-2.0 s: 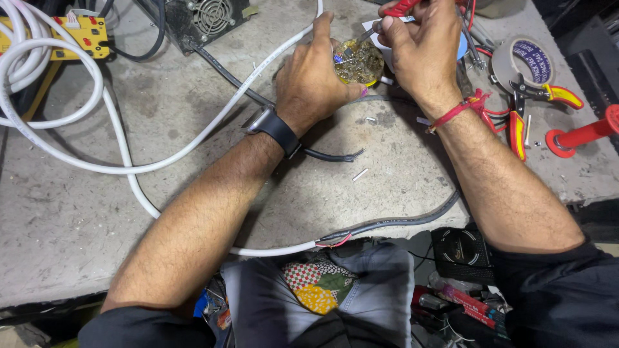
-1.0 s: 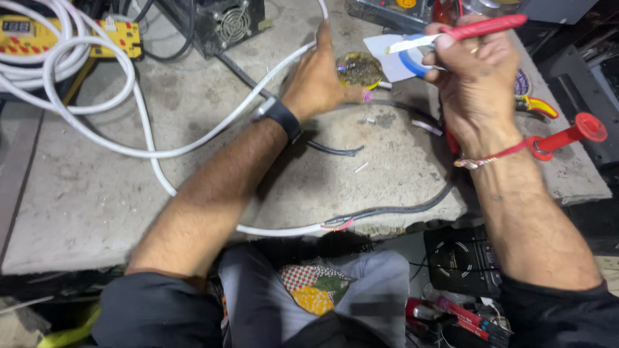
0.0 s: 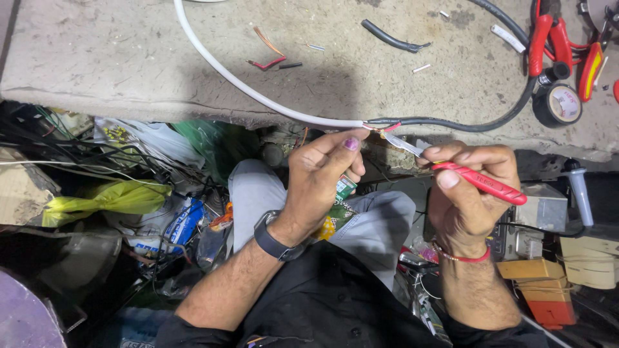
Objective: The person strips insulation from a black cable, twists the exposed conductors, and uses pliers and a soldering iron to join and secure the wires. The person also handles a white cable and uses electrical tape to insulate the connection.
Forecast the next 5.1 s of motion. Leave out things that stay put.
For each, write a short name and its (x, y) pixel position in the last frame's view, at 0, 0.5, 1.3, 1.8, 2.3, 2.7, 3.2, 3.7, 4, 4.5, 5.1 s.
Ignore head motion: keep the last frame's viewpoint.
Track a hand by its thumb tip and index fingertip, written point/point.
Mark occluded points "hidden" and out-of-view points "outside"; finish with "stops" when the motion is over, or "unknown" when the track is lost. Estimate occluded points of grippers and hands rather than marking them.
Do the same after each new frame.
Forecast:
red-handled utility knife: (455, 171) (449, 167) (439, 166) (441, 176) (430, 192) (445, 196) (437, 193) (435, 194) (447, 183) (469, 152) (457, 167)
small green spool of solder wire: (344, 188) (351, 182) (350, 182) (349, 182) (359, 179) (358, 181) (355, 182) (354, 183) (355, 184) stops
left hand: (352, 144)/(366, 134) (360, 134)/(377, 137) (358, 134)/(377, 135) (361, 136)/(378, 137) (373, 137)/(379, 140) (364, 138)/(378, 138) (361, 139)/(380, 137) (360, 138)/(381, 135) (364, 141)/(383, 136) (362, 137)/(383, 137) (361, 136)/(386, 137)
right hand: (448, 174)/(465, 162) (443, 172)/(456, 161) (437, 171)/(448, 159) (434, 181)/(451, 171) (408, 188)/(427, 184) (436, 198)/(456, 186) (429, 193)/(443, 183) (425, 193)/(441, 184) (448, 185)/(460, 171) (492, 145)/(478, 145) (456, 163)/(466, 157)

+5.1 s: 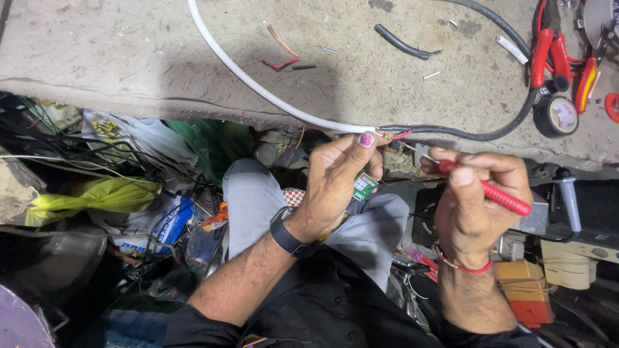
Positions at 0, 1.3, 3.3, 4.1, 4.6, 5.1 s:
red-handled utility knife: (460, 174) (481, 198) hidden hidden hidden hidden
small green spool of solder wire: (364, 187) (364, 188) hidden (313, 184) (313, 174) (290, 190)
left hand: (368, 141)/(391, 142) (376, 155)/(384, 144) (309, 182)/(308, 168) (344, 169)/(344, 163) (343, 158)/(343, 152) (320, 175)/(321, 165)
right hand: (461, 170)/(469, 164) (489, 189)/(515, 186) unknown

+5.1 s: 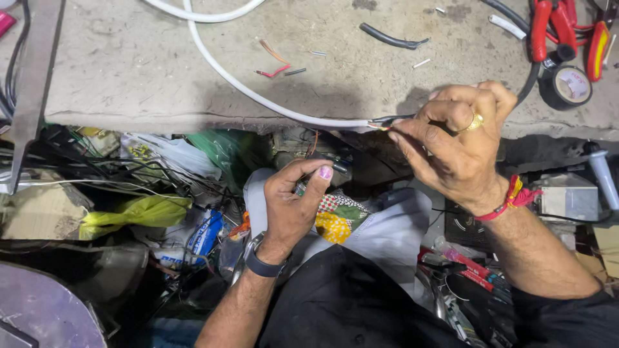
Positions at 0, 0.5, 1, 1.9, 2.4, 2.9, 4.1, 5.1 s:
small green spool of solder wire: (301, 189) (300, 188) (302, 186) (320, 201) (332, 210) hidden (336, 190) (335, 176)
soldering iron with grey-blue handle: (603, 174) (603, 174) (603, 174) (603, 174) (603, 174) (603, 174) outside (564, 85)
left hand: (328, 172)/(329, 162) (329, 171)/(329, 163) (329, 171)/(331, 162) (338, 191)/(341, 185) (361, 201)/(359, 196) (346, 188)/(345, 182) (353, 175)/(347, 170) (353, 163)/(344, 161)
right hand: (393, 135)/(403, 126) (386, 133)/(387, 124) (389, 139)/(401, 128) (368, 199)/(401, 159) (420, 180)/(452, 157) (504, 148)/(492, 154) outside (581, 96)/(591, 83)

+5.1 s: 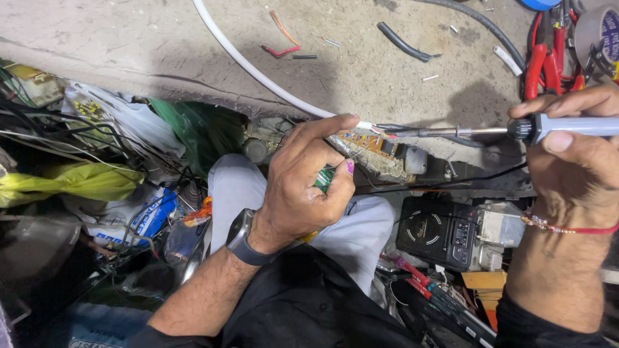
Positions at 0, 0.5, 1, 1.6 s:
right hand: (556, 140)/(566, 130) (546, 137)/(554, 125) (545, 138)/(550, 125) (548, 138)/(558, 123)

